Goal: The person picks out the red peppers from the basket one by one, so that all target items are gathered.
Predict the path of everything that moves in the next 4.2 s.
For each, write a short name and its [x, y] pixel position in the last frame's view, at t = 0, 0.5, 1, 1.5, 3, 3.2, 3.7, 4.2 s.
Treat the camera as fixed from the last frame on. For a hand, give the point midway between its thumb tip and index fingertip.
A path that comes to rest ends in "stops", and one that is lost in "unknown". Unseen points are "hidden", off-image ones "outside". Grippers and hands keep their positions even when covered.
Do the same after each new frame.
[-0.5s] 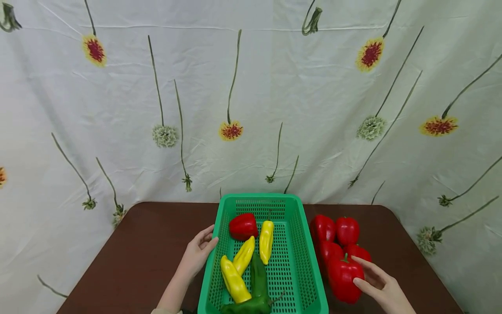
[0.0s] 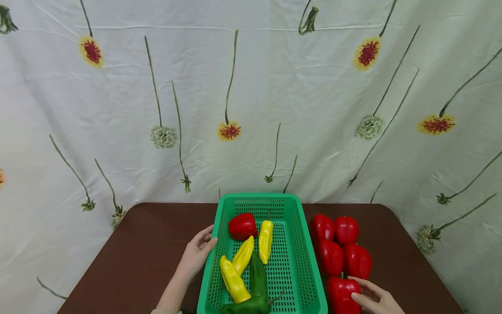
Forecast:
red bell pepper: [344, 297] [342, 296] [341, 295] [340, 295] [330, 287] stops
right hand: [339, 283] [336, 286] [336, 285] [337, 284] [303, 213] [281, 206] [246, 210] [233, 216]

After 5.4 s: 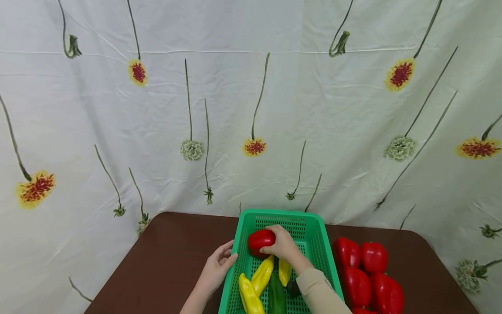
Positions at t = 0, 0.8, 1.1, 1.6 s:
red bell pepper: [262, 242] [274, 229] [291, 223] [333, 235]
right hand: [252, 238] [269, 222] [288, 217] [331, 230]

